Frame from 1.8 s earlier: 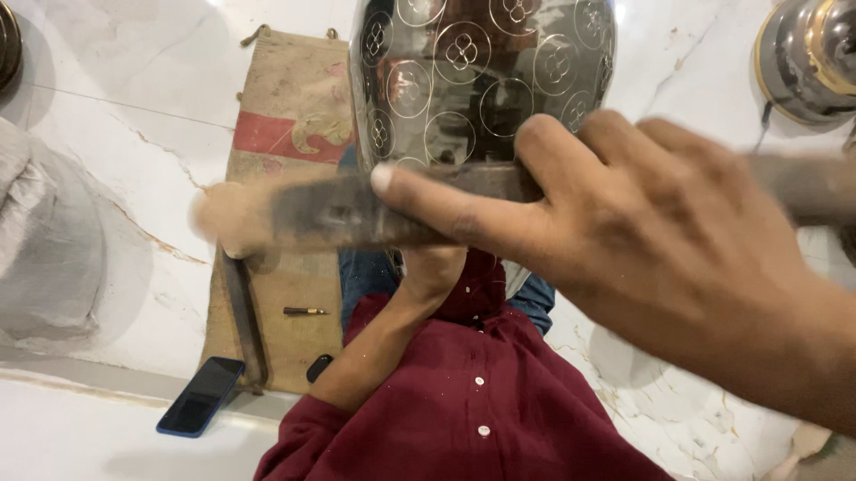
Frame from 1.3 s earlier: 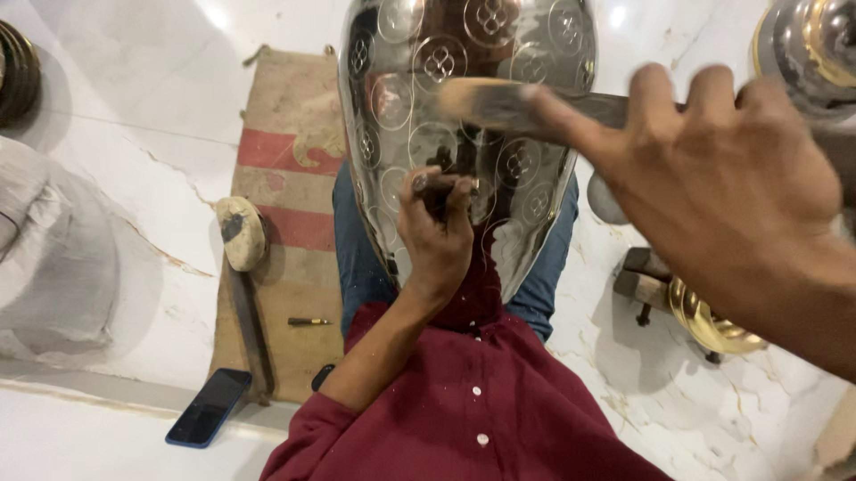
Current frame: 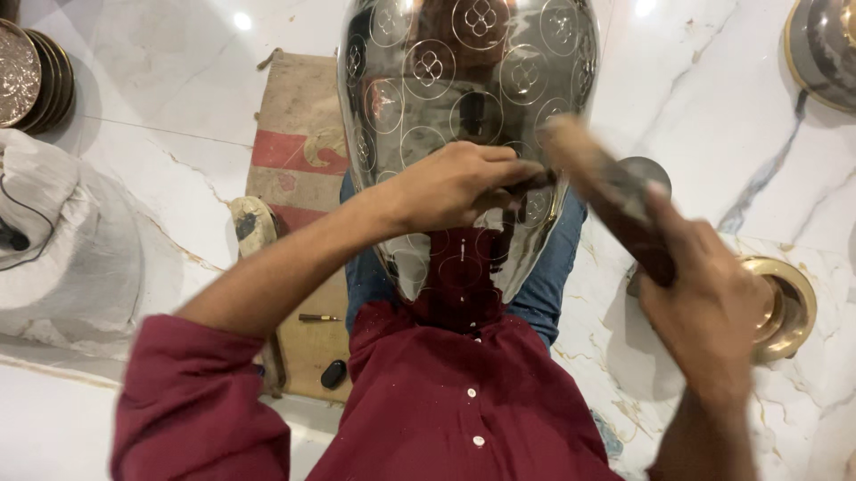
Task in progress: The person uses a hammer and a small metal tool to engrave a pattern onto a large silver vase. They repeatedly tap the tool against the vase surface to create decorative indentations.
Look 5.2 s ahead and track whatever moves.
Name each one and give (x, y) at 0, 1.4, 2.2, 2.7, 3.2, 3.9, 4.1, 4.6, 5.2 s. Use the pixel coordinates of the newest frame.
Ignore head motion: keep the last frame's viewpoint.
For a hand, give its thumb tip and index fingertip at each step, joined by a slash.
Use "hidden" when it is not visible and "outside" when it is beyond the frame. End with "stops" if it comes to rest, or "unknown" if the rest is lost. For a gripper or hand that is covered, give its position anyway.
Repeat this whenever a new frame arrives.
flat wooden mallet: (626, 214) (724, 195) (493, 54) (698, 124) (680, 220) (729, 70) (634, 30) (514, 29) (441, 8)
small metal engraving punch: (527, 183) (539, 96) (430, 135) (530, 54) (553, 115) (507, 76) (467, 66) (435, 105) (423, 110)
left hand: (513, 205)/(542, 172) (524, 129)/(567, 73) (458, 110)/(434, 90) (526, 99)/(560, 56) (528, 130)/(577, 112) (513, 99)/(531, 59) (485, 93)/(479, 58) (467, 102)/(447, 98) (456, 98)/(430, 93)
right hand: (631, 247)/(660, 233) (656, 211)/(705, 189) (615, 65)/outside (638, 181)/(737, 94) (617, 226)/(657, 208) (671, 133)/(696, 98) (708, 60)/(598, 20) (622, 106)/outside (589, 28)/outside

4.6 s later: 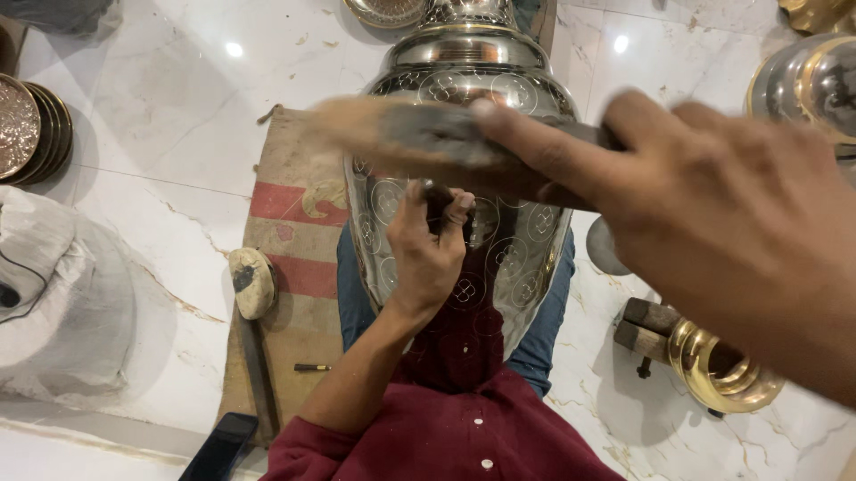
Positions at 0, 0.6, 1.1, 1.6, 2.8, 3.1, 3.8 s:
flat wooden mallet: (515, 160) (453, 153) (557, 122) (725, 202) (692, 216) (574, 177) (567, 163)
small metal engraving punch: (439, 199) (427, 203) (457, 175) (529, 181) (515, 197) (456, 192) (442, 200)
left hand: (468, 197)/(450, 193) (458, 193)/(434, 187) (485, 186)/(473, 163) (523, 203)/(548, 178) (506, 217)/(530, 189) (478, 211)/(462, 182) (470, 204)/(443, 182)
right hand: (611, 230)/(528, 134) (582, 173)/(481, 104) (645, 177)/(573, 97) (645, 245)/(684, 195) (631, 248)/(657, 232) (648, 215)/(580, 144) (634, 206)/(565, 133)

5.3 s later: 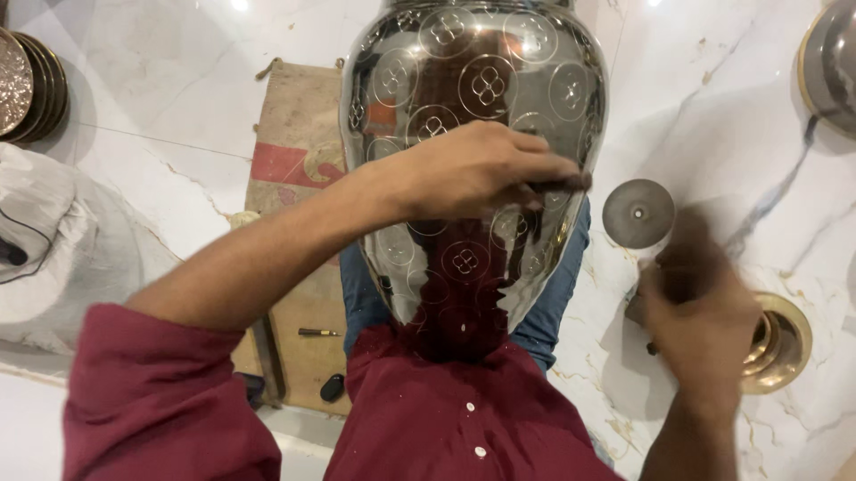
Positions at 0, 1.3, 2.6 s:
flat wooden mallet: (689, 261) (694, 206) (597, 113)
small metal engraving punch: (559, 184) (540, 154) (440, 164)
left hand: (540, 205)/(584, 167) (522, 179)/(561, 136) (470, 174)/(437, 151)
right hand: (646, 269)/(677, 244) (650, 235)/(683, 207) (677, 150)/(601, 87)

